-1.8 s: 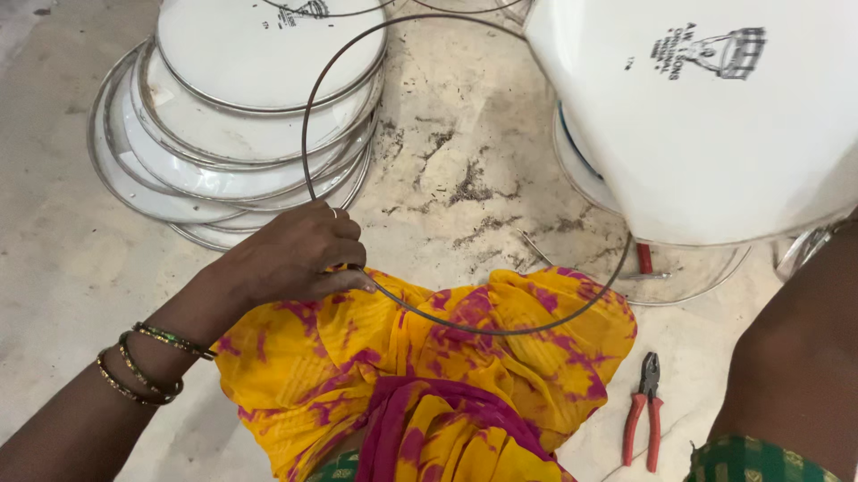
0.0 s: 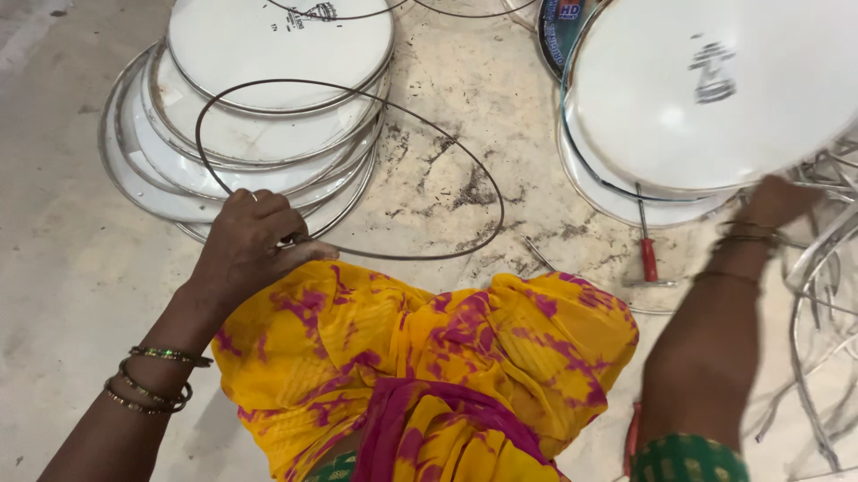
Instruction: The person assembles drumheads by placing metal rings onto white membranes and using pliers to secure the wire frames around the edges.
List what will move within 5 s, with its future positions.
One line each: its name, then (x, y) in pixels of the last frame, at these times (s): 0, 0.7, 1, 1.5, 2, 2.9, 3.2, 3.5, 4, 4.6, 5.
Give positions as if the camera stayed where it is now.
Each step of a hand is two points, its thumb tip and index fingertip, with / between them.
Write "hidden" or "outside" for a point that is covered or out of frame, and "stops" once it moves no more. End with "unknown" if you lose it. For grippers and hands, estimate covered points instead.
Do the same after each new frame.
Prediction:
dark wire ring: (350, 169) (360, 94) (405, 66) (422, 108) hidden hidden hidden hidden hidden hidden hidden
rimless white printed membrane: (711, 78) (685, 89) stops
white A.W. & Sons drumhead with metal rim: (282, 37) (282, 37) (282, 37) (282, 37) (282, 37) (282, 37) (282, 37) (282, 37) (282, 37) (282, 37) (274, 53)
left hand: (331, 259)/(291, 245) (182, 48)/(194, 106) (206, 51)/(233, 84) (375, 109)/(375, 65) (361, 238)/(333, 192) (289, 137)/(287, 135) (271, 124)/(277, 126) (281, 114)/(290, 115) (332, 138)/(321, 115) (291, 127)/(289, 126) (288, 116)/(293, 113)
right hand: (775, 153)/outside (484, 169)/(480, 154) (454, 187)/(447, 184) (431, 224)/(426, 214) (458, 4)/outside (494, 221)/(488, 211) (502, 227)/(499, 216) (500, 231)/(500, 216) (498, 234)/(498, 217) (489, 229)/(489, 210) (484, 233)/(482, 214)

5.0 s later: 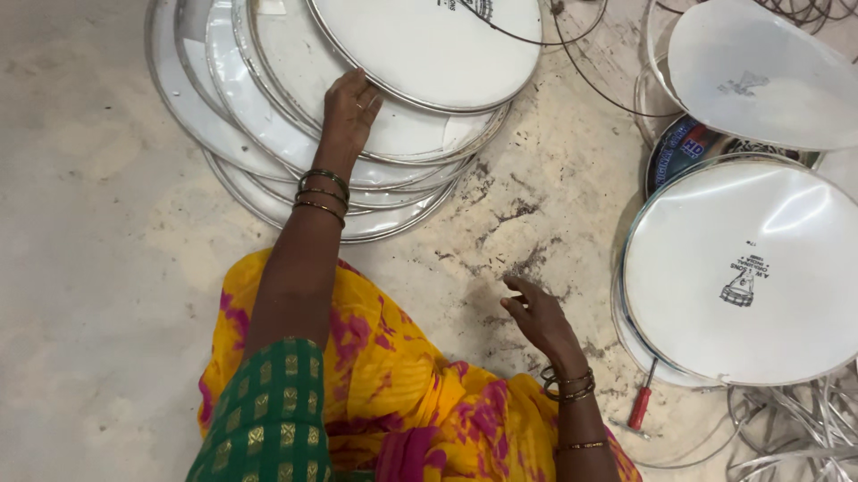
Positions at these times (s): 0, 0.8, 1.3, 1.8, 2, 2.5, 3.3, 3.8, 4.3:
white A.W. & Sons drumhead with metal rim: (426, 29) (413, 24) (310, 153) (274, 122) (269, 111) (297, 93) (455, 23) (632, 108) (533, 161)
bunch of white and cream rimmed drumheads: (402, 135) (405, 132) (322, 276) (211, 190) (198, 184) (215, 184) (318, 117) (321, 112) (252, 132)
left hand: (361, 70)/(364, 66) (323, 57)/(307, 50) (295, 161)/(276, 146) (339, 173)/(313, 162) (338, 178)/(313, 167) (329, 180)/(305, 166) (316, 180)/(286, 168) (307, 170)/(258, 165) (351, 175)/(363, 159)
right hand: (503, 300)/(505, 277) (501, 288)/(503, 268) (513, 263)/(515, 245) (364, 201)/(372, 167) (371, 208)/(376, 166) (411, 192)/(384, 166) (562, 61)/(547, 38) (792, 104)/(778, 109) (665, 237)/(649, 232)

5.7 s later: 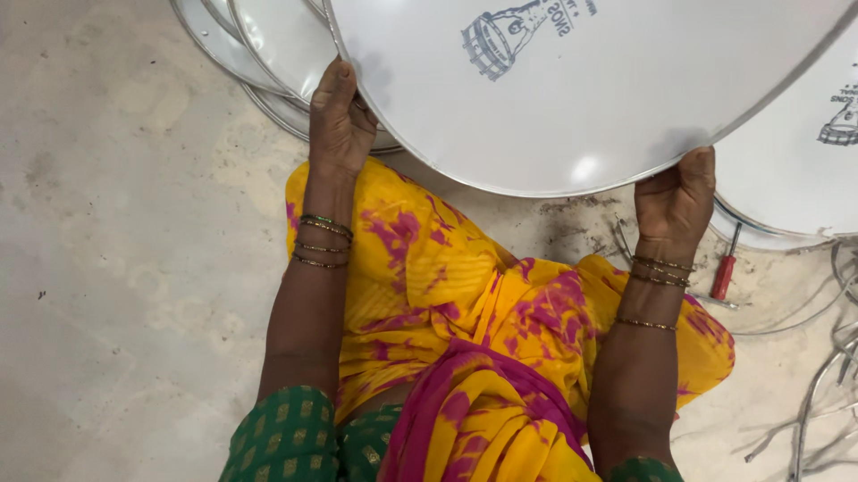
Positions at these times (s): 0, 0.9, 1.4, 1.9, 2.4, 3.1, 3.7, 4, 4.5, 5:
white A.W. & Sons drumhead with metal rim: (576, 40) (596, 42) (601, 36) (598, 27) (524, 53) (527, 71) (625, 107) (616, 88) (634, 156) (592, 83)
left hand: (347, 68)/(358, 56) (415, 118)/(399, 82) (417, 126)/(401, 86) (407, 114)/(398, 84) (287, 101)/(301, 87) (226, 148)/(238, 178) (284, 135)/(293, 162) (308, 128)/(322, 131) (249, 46)/(321, 46) (311, 52)/(323, 31)
right hand: (702, 150)/(696, 130) (722, 163)/(723, 136) (721, 168)/(722, 136) (714, 163)/(715, 137) (754, 130)/(784, 93) outside outside outside outside (826, 162)/outside

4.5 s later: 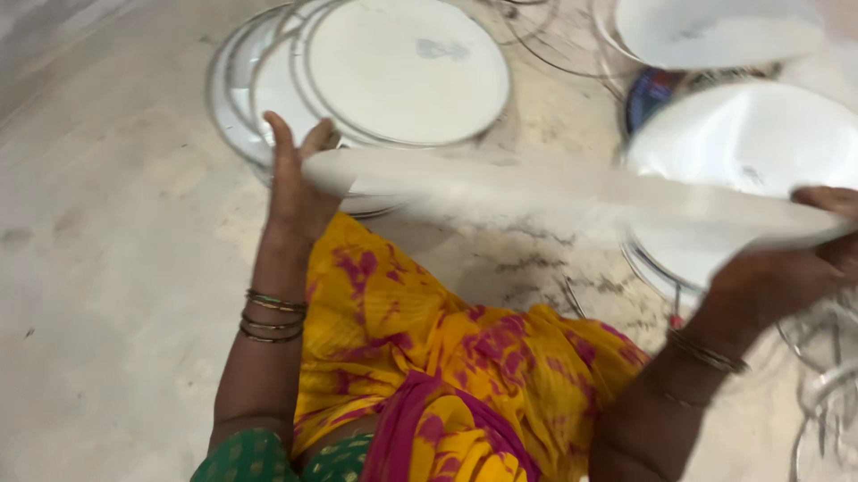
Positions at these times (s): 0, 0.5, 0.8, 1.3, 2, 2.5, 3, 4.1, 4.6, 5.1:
white A.W. & Sons drumhead with metal rim: (576, 194) (537, 141) (516, 133) (478, 112) (453, 97) (538, 107) (546, 120) (559, 113) (549, 124) (543, 138)
left hand: (278, 121)/(333, 125) (325, 127)/(335, 114) (309, 126)/(308, 101) (279, 125)/(265, 93) (262, 128)/(243, 97) (303, 128)/(320, 110) (348, 128)/(358, 117) (380, 148)/(394, 140) (373, 138)/(393, 131) (371, 129)/(391, 127)
right hand: (810, 208)/(792, 225) (716, 188)/(791, 171) (693, 195)/(756, 172) (662, 245)/(681, 191) (640, 232)/(663, 185) (685, 206)/(685, 192) (695, 219)/(689, 205) (708, 222)/(704, 201) (698, 217)/(696, 203) (696, 216)/(686, 202)

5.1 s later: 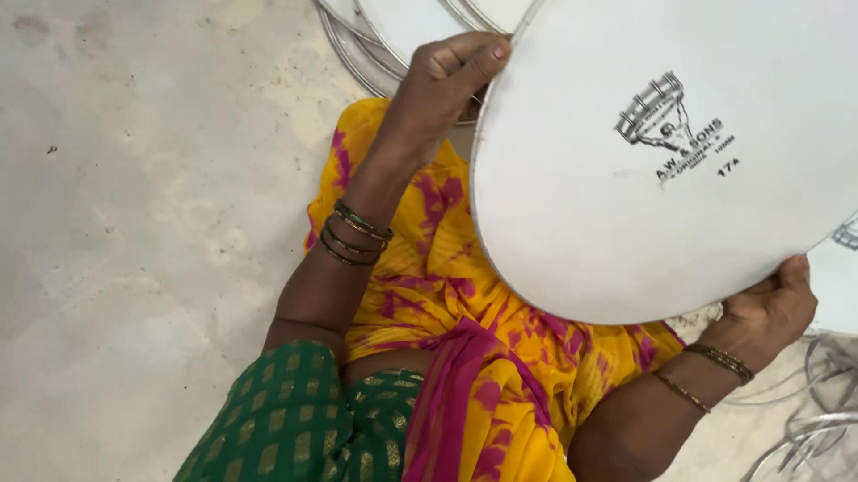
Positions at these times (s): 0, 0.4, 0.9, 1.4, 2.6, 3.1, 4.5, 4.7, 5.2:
white A.W. & Sons drumhead with metal rim: (684, 120) (695, 126) (685, 126) (624, 118) (550, 68) (558, 63) (546, 53) stops
left hand: (500, 53)/(517, 54) (518, 6)/(519, 23) outside outside outside outside outside stops
right hand: (796, 256)/(790, 236) (805, 271)/(805, 248) (813, 274)/(816, 242) (799, 297)/(817, 240) (759, 289)/(751, 241) (746, 293)/(736, 278) (775, 253)/(768, 201) (776, 251)/(772, 198) (786, 246)/(778, 195)

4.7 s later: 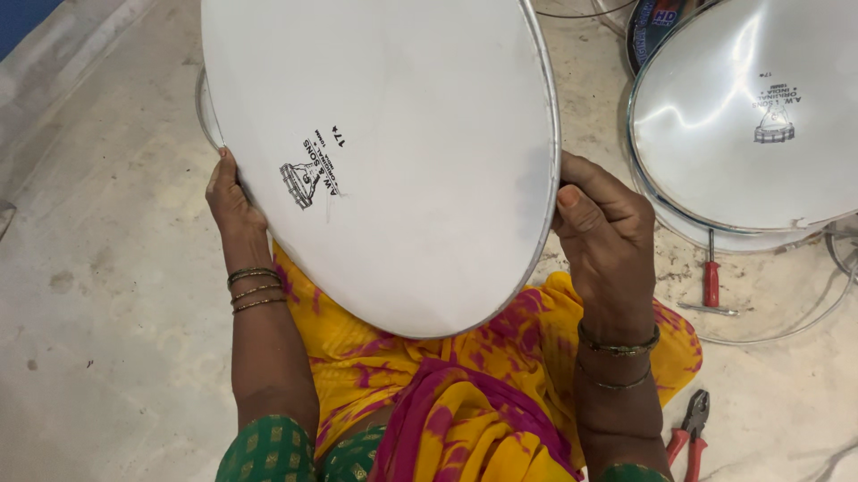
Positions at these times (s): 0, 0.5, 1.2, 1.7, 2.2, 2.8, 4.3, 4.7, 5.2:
white A.W. & Sons drumhead with metal rim: (382, 130) (385, 131) (430, 106) (491, 89) (506, 86) (563, 46) (470, 148) (455, 159) (432, 155)
red-handled pliers: (689, 436) (689, 436) (689, 436) (689, 436) (689, 436) (689, 436) (689, 436) (693, 443) (714, 425)
left hand: (220, 148)/(241, 144) (224, 147)/(242, 145) (215, 137)/(231, 131) (260, 71)/(281, 60) (264, 84)/(287, 66) (307, 95)/(295, 60) (356, 140)/(383, 118) (333, 134)/(362, 116) (302, 140)/(334, 124)
right hand: (568, 190)/(549, 154) (567, 183)/(547, 150) (614, 141)/(616, 108) (662, 139)/(662, 115) (690, 137)/(694, 118) (746, 128)/(749, 129) (749, 453)/(756, 464) (659, 458)/(688, 462) (713, 433)/(706, 435)

